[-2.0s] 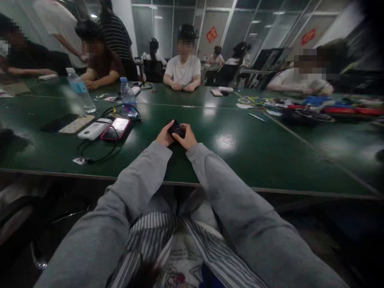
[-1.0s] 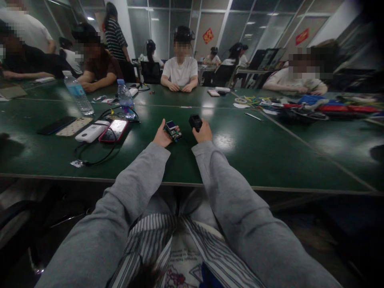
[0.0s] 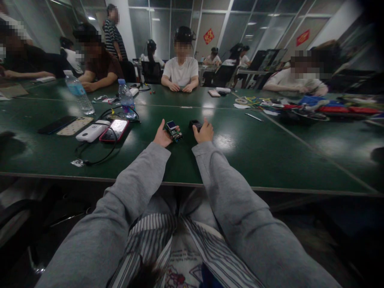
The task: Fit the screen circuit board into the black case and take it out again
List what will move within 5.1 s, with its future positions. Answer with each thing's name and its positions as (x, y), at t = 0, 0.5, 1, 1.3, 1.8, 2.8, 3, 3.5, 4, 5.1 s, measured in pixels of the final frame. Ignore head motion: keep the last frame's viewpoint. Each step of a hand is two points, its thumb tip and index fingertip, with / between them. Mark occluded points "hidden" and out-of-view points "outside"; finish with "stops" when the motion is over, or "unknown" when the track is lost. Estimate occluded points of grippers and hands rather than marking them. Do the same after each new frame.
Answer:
black plastic case: (194, 126) (197, 122) (174, 126) (172, 130) (174, 132) (176, 132) (177, 132) (180, 128) (180, 128) (174, 131)
left hand: (164, 119)/(176, 124) (163, 119)/(175, 123) (163, 120)/(176, 124) (164, 119)/(176, 123) (171, 121)/(178, 123) (174, 122)/(182, 124) (174, 122)/(182, 123) (180, 129)/(180, 127) (179, 128)/(180, 126) (165, 120)/(179, 125)
right hand: (194, 126)/(204, 119) (196, 127)/(202, 119) (174, 132)/(178, 121) (170, 139)/(174, 125) (176, 128)/(179, 128) (176, 130)/(184, 130) (176, 131)/(184, 130) (181, 126)/(188, 127) (181, 127)/(188, 128) (174, 130)/(179, 129)

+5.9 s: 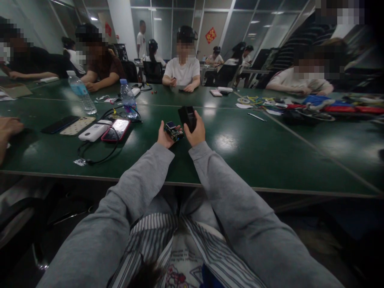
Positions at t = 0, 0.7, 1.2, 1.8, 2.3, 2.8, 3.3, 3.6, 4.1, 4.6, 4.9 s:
black plastic case: (188, 118) (196, 127) (196, 126) (197, 126) (197, 125) (177, 124) (175, 131) (177, 130) stops
left hand: (163, 120)/(176, 123) (162, 120)/(175, 123) (161, 122)/(175, 123) (164, 125)/(173, 122) (165, 126)/(173, 123) (164, 124)/(176, 123) (170, 119)/(179, 122) (174, 119)/(180, 122) (177, 119)/(183, 121) stops
right hand: (183, 124)/(193, 110) (196, 132)/(201, 123) (195, 129)/(201, 124) (195, 131)/(200, 124) (196, 129)/(200, 123) (179, 130)/(179, 120) (178, 128)/(174, 127) (178, 128)/(180, 127) (179, 129)/(182, 128) (179, 129)/(186, 130) (180, 128)/(186, 130)

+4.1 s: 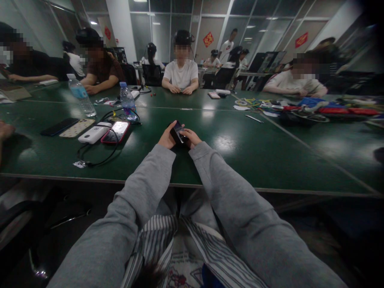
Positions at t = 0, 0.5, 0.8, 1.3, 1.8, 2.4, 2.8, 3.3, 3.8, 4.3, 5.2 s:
black plastic case: (178, 134) (179, 133) (179, 133) (180, 132) (179, 132) (178, 132) (178, 133) (177, 130) (190, 121) (193, 128) (183, 123)
left hand: (176, 121)/(182, 123) (176, 121)/(183, 123) (176, 120)/(183, 123) (176, 120)/(185, 123) (174, 120)/(183, 124) (174, 120)/(183, 124) (173, 120)/(182, 124) (171, 120)/(179, 122) (165, 119)/(178, 123) stops
right hand: (178, 131)/(182, 130) (179, 130)/(185, 132) (179, 130)/(186, 132) (180, 129)/(187, 131) (178, 130)/(185, 132) (178, 130)/(185, 131) (178, 130)/(184, 130) (174, 138)/(178, 125) (188, 126)/(196, 116) (193, 132)/(198, 125) (183, 126)/(188, 120)

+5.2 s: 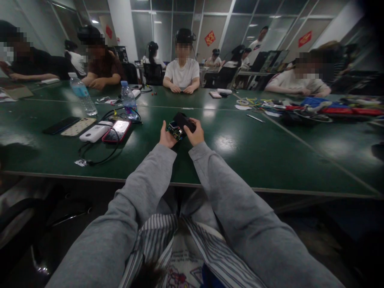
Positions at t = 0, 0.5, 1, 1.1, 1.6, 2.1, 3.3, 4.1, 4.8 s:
black plastic case: (184, 122) (177, 131) (178, 132) stops
left hand: (165, 120)/(178, 123) (170, 120)/(179, 122) (175, 121)/(182, 123) stops
right hand: (184, 126)/(189, 119) (174, 140)/(178, 128) (180, 129)/(185, 128) (180, 129)/(184, 129) (180, 129)/(187, 131) (181, 128)/(189, 132) (180, 129)/(186, 131) stops

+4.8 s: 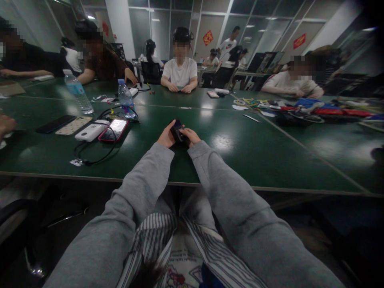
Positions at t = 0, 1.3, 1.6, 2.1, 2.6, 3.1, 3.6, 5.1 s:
black plastic case: (178, 132) (178, 132) (178, 132) (178, 131) (177, 130) (182, 121) (189, 122) (179, 123)
left hand: (175, 120)/(182, 123) (175, 120)/(182, 123) (175, 120)/(182, 124) (175, 120)/(182, 124) (171, 119)/(179, 124) (165, 119)/(177, 124) stops

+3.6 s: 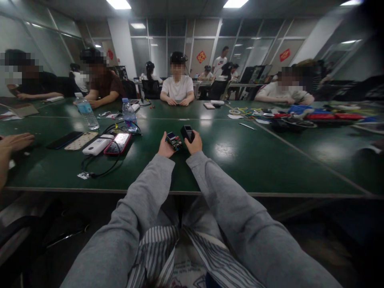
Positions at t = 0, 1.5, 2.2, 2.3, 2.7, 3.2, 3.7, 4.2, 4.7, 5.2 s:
black plastic case: (188, 134) (178, 135) (175, 142) (175, 142) (176, 142) (178, 142) (175, 142) (190, 129) (192, 137) (191, 134)
right hand: (186, 139)/(192, 131) (177, 142)/(182, 131) (175, 140)/(179, 138) (176, 140)/(179, 139) (176, 141)/(180, 140) (178, 140)/(184, 143) (173, 145)/(179, 139) (188, 136)/(194, 126) (192, 142)/(197, 134) (190, 139)/(195, 131)

